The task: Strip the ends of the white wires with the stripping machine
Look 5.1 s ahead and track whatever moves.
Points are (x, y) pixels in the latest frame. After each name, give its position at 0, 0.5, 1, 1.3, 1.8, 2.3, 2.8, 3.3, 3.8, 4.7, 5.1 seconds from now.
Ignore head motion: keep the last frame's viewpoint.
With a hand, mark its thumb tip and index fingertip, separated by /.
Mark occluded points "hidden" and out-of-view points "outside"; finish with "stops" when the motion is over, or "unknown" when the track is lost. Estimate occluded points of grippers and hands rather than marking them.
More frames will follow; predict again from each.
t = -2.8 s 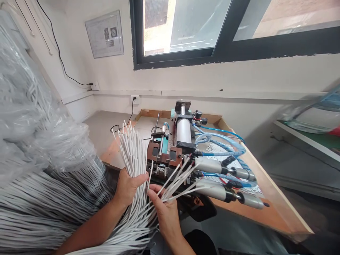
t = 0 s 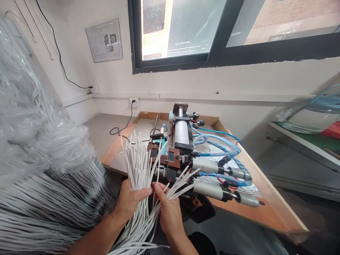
small bunch of stripped white wires: (173, 191) (174, 196) (167, 189) (172, 193) (171, 188) (169, 192) (179, 211) (178, 208) (168, 199) (152, 185) (156, 182)
left hand: (151, 190)/(150, 182) (146, 186)/(145, 181) (149, 191)/(149, 187) (148, 191)/(146, 188) (146, 186)/(145, 183) (152, 198)/(154, 188) (147, 195)/(144, 194) (148, 195)/(145, 193) (147, 189)/(145, 185) (148, 199)/(147, 192) (145, 189)/(143, 181)
right hand: (156, 185)/(154, 185) (155, 191)/(153, 195) (152, 186)/(149, 185) (156, 188)/(154, 187) (156, 182)/(155, 186) (152, 189)/(150, 188) (158, 206)/(156, 205) (157, 203)/(157, 206) (150, 213)/(154, 203) (150, 188)/(148, 191) (156, 181)/(155, 186)

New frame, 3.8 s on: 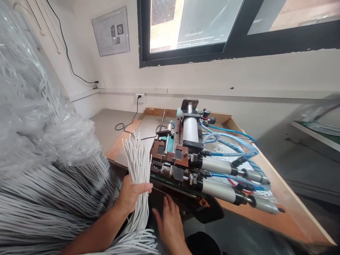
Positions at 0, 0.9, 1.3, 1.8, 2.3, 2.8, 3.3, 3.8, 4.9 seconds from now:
small bunch of stripped white wires: (174, 197) (157, 182) (162, 179) (165, 182) (166, 180) (173, 195) (168, 188) (174, 199) (171, 187)
left hand: (152, 186)/(150, 182) (153, 196)/(152, 188) (150, 186)/(148, 178) (153, 192)/(151, 184) (153, 189)/(149, 184) (151, 191)/(150, 186) (153, 196)/(152, 190) (152, 195)/(149, 191) (152, 192)/(149, 186)
right hand: (154, 209)/(158, 199) (156, 185)/(153, 188) (162, 179)/(160, 183) (157, 180)/(154, 185) (160, 177)/(158, 183) (161, 186)/(159, 191) (155, 180)/(151, 184) (161, 189)/(156, 193) (160, 179)/(155, 183)

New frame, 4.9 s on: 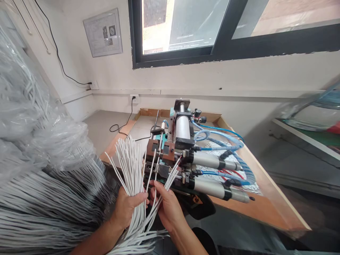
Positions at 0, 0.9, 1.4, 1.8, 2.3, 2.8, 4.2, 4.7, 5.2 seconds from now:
small bunch of stripped white wires: (166, 187) (166, 190) (175, 210) (176, 217) (173, 215) (154, 181) (168, 200) (163, 196) (167, 192)
left hand: (148, 194)/(144, 187) (149, 199)/(147, 190) (144, 194)/(143, 193) (146, 195)/(143, 193) (145, 196)/(141, 194) (150, 198)/(147, 191) (145, 194)/(143, 193) (146, 196)/(144, 191) (146, 192)/(144, 189)
right hand: (155, 180)/(150, 184) (150, 186)/(146, 186) (154, 207)/(152, 212) (154, 215)/(154, 227) (152, 212)/(151, 218) (155, 186)/(150, 183) (154, 196)/(153, 203) (152, 190)/(150, 196) (157, 184)/(156, 190)

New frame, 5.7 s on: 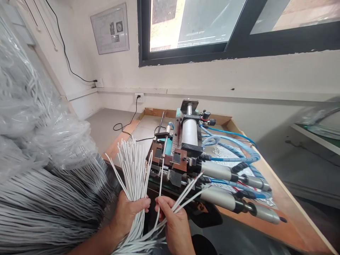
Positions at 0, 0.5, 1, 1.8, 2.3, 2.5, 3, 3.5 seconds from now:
large bundle of white wires: (137, 191) (138, 193) (137, 189) (135, 186) (135, 187) (133, 187) (129, 192) (129, 202)
small bunch of stripped white wires: (174, 205) (168, 200) (175, 198) (175, 197) (175, 197) (176, 200) (165, 222) (156, 228)
left hand: (149, 201)/(147, 199) (152, 205)/(150, 197) (149, 193)/(147, 190) (148, 192)/(145, 188) (148, 193)/(145, 190) (145, 191)/(142, 188) (143, 193)/(140, 186) (144, 208)/(141, 198)
right hand: (159, 197)/(156, 204) (152, 193)/(149, 192) (157, 190)/(154, 193) (158, 190)/(155, 196) (158, 190)/(154, 194) (158, 195)/(154, 195) (149, 225)/(145, 229) (148, 228)/(138, 248)

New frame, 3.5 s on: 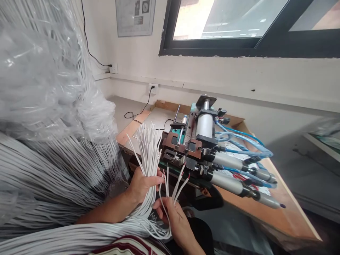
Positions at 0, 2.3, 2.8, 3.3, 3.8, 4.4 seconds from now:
large bundle of white wires: (150, 174) (164, 145) (171, 139) (163, 141) (157, 152) (154, 152)
small bunch of stripped white wires: (172, 197) hidden hidden hidden hidden (176, 167)
red-handled cutters: hidden (266, 162) (210, 153) hidden hidden hidden
left hand: (164, 179)/(160, 173) (179, 150)/(175, 142) (187, 145)/(185, 135) (178, 142)/(173, 135) (172, 154)/(166, 145) (167, 153)/(164, 150)
right hand: (166, 196)/(154, 210) (227, 156)/(222, 144) (194, 151)/(204, 157) unknown

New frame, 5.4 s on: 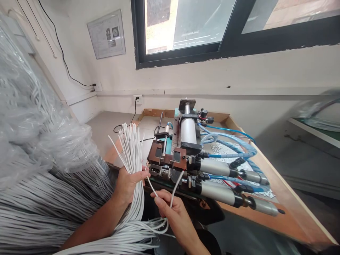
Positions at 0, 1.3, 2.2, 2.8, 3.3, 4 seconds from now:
large bundle of white wires: (135, 173) (137, 174) (138, 172) (138, 175) (139, 179) (139, 177)
small bunch of stripped white wires: (171, 201) (165, 190) (169, 191) (169, 195) (188, 203) (167, 188)
right hand: (156, 197)/(152, 198) (161, 179)/(157, 185) (160, 184)/(158, 192) (158, 190)/(156, 189) (187, 190)/(186, 187) (164, 182)/(163, 187)

